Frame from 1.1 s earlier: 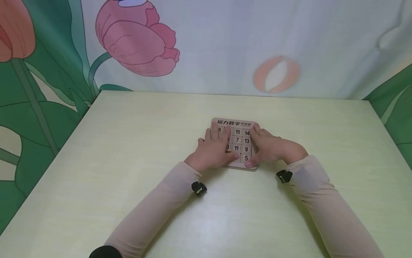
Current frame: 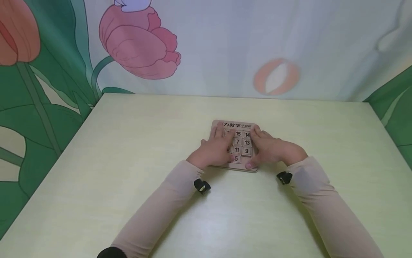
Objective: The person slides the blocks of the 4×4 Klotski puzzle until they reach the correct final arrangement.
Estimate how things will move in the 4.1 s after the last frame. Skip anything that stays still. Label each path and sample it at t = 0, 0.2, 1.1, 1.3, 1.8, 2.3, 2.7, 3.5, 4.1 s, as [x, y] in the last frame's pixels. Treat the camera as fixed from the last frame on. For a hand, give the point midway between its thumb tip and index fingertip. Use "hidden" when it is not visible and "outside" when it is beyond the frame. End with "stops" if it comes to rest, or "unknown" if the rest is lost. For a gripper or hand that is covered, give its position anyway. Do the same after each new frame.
wooden number 9 tile: [247, 150] [247, 150] [245, 151] [245, 152] [245, 159] stops
wooden number 13 tile: [247, 143] [247, 143] [247, 143] [247, 143] [247, 143] [245, 151] stops
left hand: [233, 141] [230, 141] [216, 142] stops

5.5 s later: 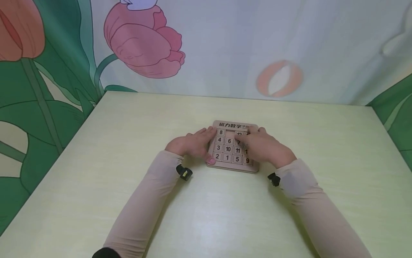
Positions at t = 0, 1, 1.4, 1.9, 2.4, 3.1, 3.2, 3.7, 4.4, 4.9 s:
wooden number 3 tile: [218, 148] [218, 148] [218, 148] [218, 148] [218, 148] [218, 147] [219, 146] [219, 140] stops
wooden number 8 tile: [221, 133] [221, 132] [230, 134] stops
right hand: [240, 141] [230, 138] [236, 142] [232, 143] [228, 140] [234, 143] [233, 145] [234, 149] [243, 146] [243, 146]

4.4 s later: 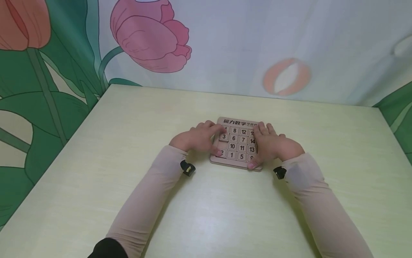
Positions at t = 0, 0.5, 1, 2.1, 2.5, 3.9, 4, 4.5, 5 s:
wooden number 1 tile: [232, 155] [232, 155] [232, 155] [222, 153] hidden [221, 153] stops
wooden number 2 tile: [221, 153] [221, 153] [222, 152] [223, 144] stops
wooden number 5 tile: [241, 156] [241, 156] [241, 156] [241, 156] [241, 156] [231, 154] stops
wooden number 13 tile: [252, 150] [252, 150] [252, 150] [252, 150] [252, 150] [252, 150] [252, 153] [251, 158] [251, 158]
left hand: [223, 142] [222, 138] [225, 137] [227, 134] [234, 135] [221, 135] stops

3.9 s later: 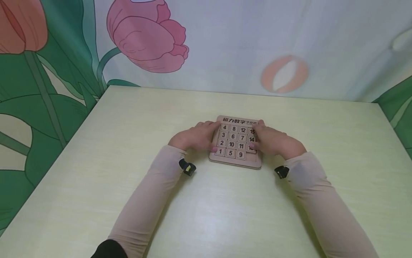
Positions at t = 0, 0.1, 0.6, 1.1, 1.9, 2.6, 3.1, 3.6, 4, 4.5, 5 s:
wooden number 4 tile: [225, 128] [225, 128] [225, 128] [225, 128] [225, 128] [225, 128] [225, 128] [225, 128] [232, 129] stops
wooden number 8 tile: [234, 129] [234, 129] [234, 129] [234, 129] [234, 129] [234, 129] [234, 129] [243, 131] stops
wooden number 12 tile: [243, 130] [243, 130] [243, 130] [243, 130] [243, 130] [252, 132] [253, 132] hidden hidden hidden hidden
wooden number 14 tile: [252, 139] [252, 139] [251, 140] [251, 147] stops
right hand: [247, 136] [247, 136] [248, 132] [248, 135] [246, 139] [246, 134] [234, 134] [241, 133] stops

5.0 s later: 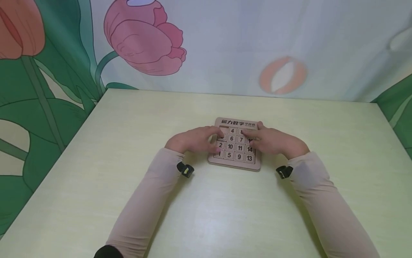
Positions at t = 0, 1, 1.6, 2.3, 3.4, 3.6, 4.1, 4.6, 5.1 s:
wooden number 1 tile: [220, 153] [220, 153] [219, 152] [220, 144] stops
wooden number 2 tile: [221, 145] [221, 139] stops
wooden number 3 tile: [222, 138] [223, 129] stops
wooden number 5 tile: [229, 155] [229, 155] [229, 155] [228, 154] [219, 152] stops
wooden number 13 tile: [249, 158] [249, 158] [249, 158] [249, 158] [248, 157] [247, 157] [238, 156] stops
right hand: [242, 135] [242, 136] [241, 138] [240, 140] [238, 142] [239, 142] [235, 142] [241, 140] [242, 145]

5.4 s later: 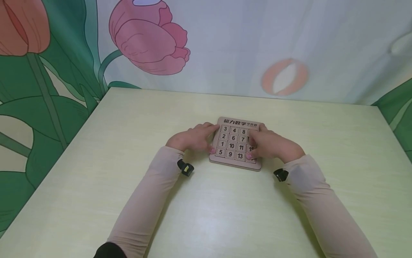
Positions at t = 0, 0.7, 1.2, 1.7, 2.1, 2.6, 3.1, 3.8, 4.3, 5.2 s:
wooden number 3 tile: [225, 129] [225, 129] [225, 129] [225, 129] [225, 129] [225, 129] [225, 129] [225, 129] [225, 129] [234, 131]
wooden number 4 tile: [234, 130] [234, 130] [234, 130] [234, 130] [234, 130] [234, 130] [234, 130] [235, 130] [244, 131] [244, 131]
wooden number 8 tile: [244, 132] [244, 132] [244, 132] [244, 132] [244, 132] [244, 132] [244, 132] hidden hidden [253, 133]
right hand: [245, 149] [246, 150] [242, 147] [241, 144] [243, 146] [241, 145] [238, 137] [231, 137] [240, 138] [247, 144]

